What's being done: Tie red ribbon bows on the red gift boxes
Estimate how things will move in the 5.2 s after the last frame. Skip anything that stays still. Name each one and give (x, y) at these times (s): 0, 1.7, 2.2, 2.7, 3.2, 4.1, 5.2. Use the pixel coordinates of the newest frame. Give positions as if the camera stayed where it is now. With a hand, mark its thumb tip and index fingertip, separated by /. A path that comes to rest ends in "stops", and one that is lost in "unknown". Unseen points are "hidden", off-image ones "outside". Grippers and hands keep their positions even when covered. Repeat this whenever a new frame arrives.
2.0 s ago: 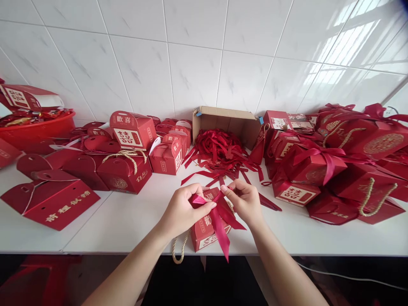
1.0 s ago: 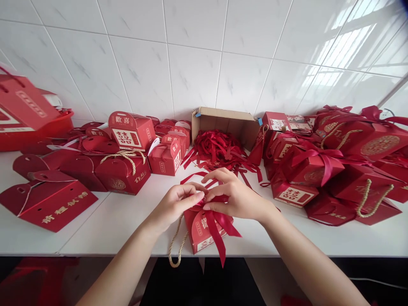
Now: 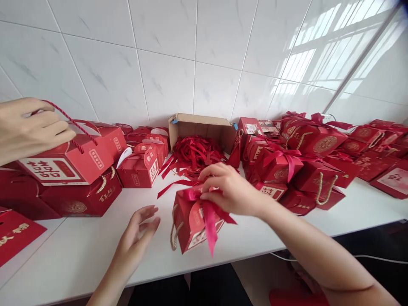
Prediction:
red gift box with gold rope handle and bow: (198, 219) (274, 129) stops
red gift box with red rope handle: (69, 160) hidden (166, 212) (180, 217) stops
bunch of red ribbons: (196, 153) (196, 153) (196, 153) (196, 153) (196, 153) (194, 150) (216, 45)
right hand: (202, 195)/(202, 196) (229, 225)/(225, 210) (234, 222)/(232, 211) (224, 223)/(223, 208) (223, 226)/(217, 212) (188, 152)/(193, 146) outside

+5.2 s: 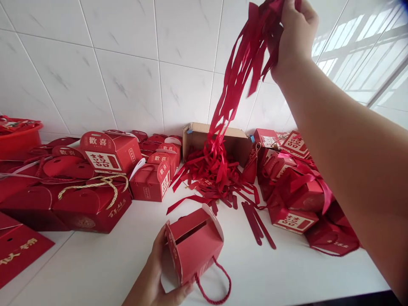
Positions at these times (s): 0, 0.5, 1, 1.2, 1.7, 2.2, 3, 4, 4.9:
bunch of red ribbons: (249, 55) (237, 142) (240, 155) (218, 178) stops
single red satin ribbon: hidden hidden (255, 131) (245, 145) (230, 215) (224, 213) stops
left hand: (190, 273)/(168, 223) (190, 275)/(169, 223) (188, 268)/(169, 222) (168, 258)/(157, 219) (175, 238)/(175, 209) (191, 226)/(197, 214) (200, 221)/(205, 215) stops
right hand: outside/(269, 5) (247, 99)/(255, 111) (266, 79)/(255, 89) (250, 116)/(239, 117) (244, 214)/(239, 221) (244, 217)/(231, 209) (248, 219)/(233, 207) stops

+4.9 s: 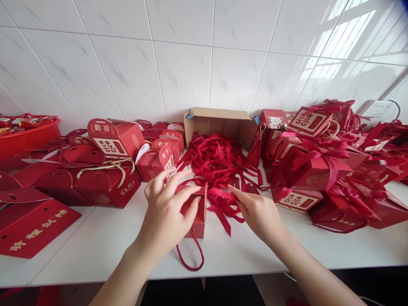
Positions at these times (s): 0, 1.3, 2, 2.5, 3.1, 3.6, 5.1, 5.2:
red gift box with red rope handle: (193, 213) (193, 213) (187, 213) (191, 217) (185, 214) (187, 213) (191, 218) (191, 218)
single red satin ribbon: (220, 193) (219, 196) (214, 196) (207, 194) (225, 139) hidden hidden (166, 203)
left hand: (195, 195)/(200, 191) (194, 196)/(200, 192) (173, 188)/(176, 190) (192, 183)/(195, 194) (170, 194)/(162, 176) (160, 207)/(157, 203) unknown
right hand: (242, 198)/(229, 187) (241, 199)/(228, 188) (223, 198)/(216, 184) (219, 199)/(215, 199) (213, 134)/(205, 146) unknown

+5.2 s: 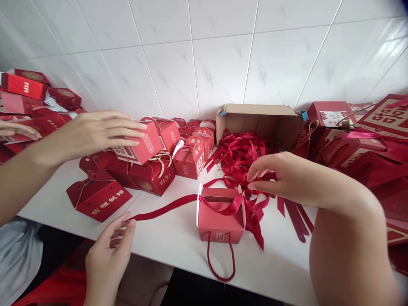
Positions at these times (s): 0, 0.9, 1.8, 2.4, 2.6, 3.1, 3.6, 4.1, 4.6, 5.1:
single red satin ribbon: (199, 198) (217, 197) (221, 196) (218, 201) (218, 204) (217, 214) (217, 213) (211, 150) (218, 169) (209, 177)
right hand: (252, 184)/(250, 187) (266, 209)/(280, 204) (246, 210)/(238, 204) (269, 164)/(269, 162) (276, 152)/(267, 158) (272, 120)/(255, 135) (285, 107)/(263, 127) (236, 137)/(241, 140) (221, 199)/(204, 163) (230, 180)/(207, 180)

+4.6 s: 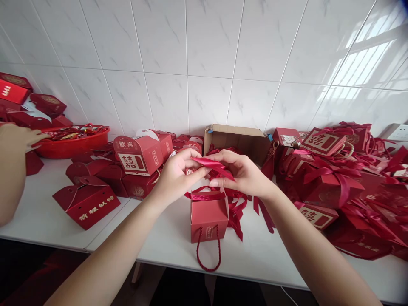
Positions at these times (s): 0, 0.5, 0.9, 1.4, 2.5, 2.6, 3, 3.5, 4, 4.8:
single red satin ribbon: (210, 167) (203, 174) (209, 169) (206, 203) (208, 206) (208, 207) (215, 198) (210, 195) (206, 202) (207, 188)
left hand: (214, 168)/(206, 166) (199, 168)/(203, 162) (188, 167)/(185, 149) (149, 212)/(153, 208) (195, 203)/(178, 213) (195, 204)/(177, 211) (209, 202)/(203, 197) (205, 192)/(199, 192) (193, 203)/(183, 214) (188, 173)/(205, 174)
right hand: (212, 183)/(201, 162) (218, 174)/(202, 175) (231, 160)/(221, 161) (259, 208)/(267, 223) (226, 201)/(240, 212) (229, 204)/(239, 217) (228, 196)/(222, 196) (212, 199)/(211, 204) (209, 197)/(209, 204) (206, 197)/(207, 210)

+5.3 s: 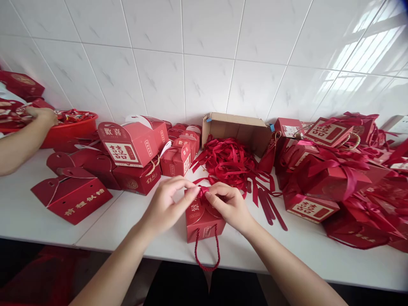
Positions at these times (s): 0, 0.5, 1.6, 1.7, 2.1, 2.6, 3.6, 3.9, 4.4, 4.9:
single red satin ribbon: (203, 192) (204, 193) (210, 198) (210, 202) (212, 200) (210, 201) (207, 203) stops
left hand: (196, 188)/(195, 192) (201, 198)/(199, 196) (202, 201)/(205, 200) (203, 201)/(204, 202) (208, 199)/(206, 202) (204, 198)/(205, 202) (202, 197)/(200, 199) (203, 199)/(199, 202) (204, 192)/(197, 200) (206, 195)/(201, 198)
right hand: (206, 194)/(205, 203) (209, 194)/(205, 190) (211, 198)/(209, 210) (216, 203)/(212, 205) (214, 205)/(216, 193) (210, 191)/(208, 188) (221, 202)/(201, 199) (218, 207)/(201, 209) (220, 208)/(202, 212) (215, 209)/(202, 218)

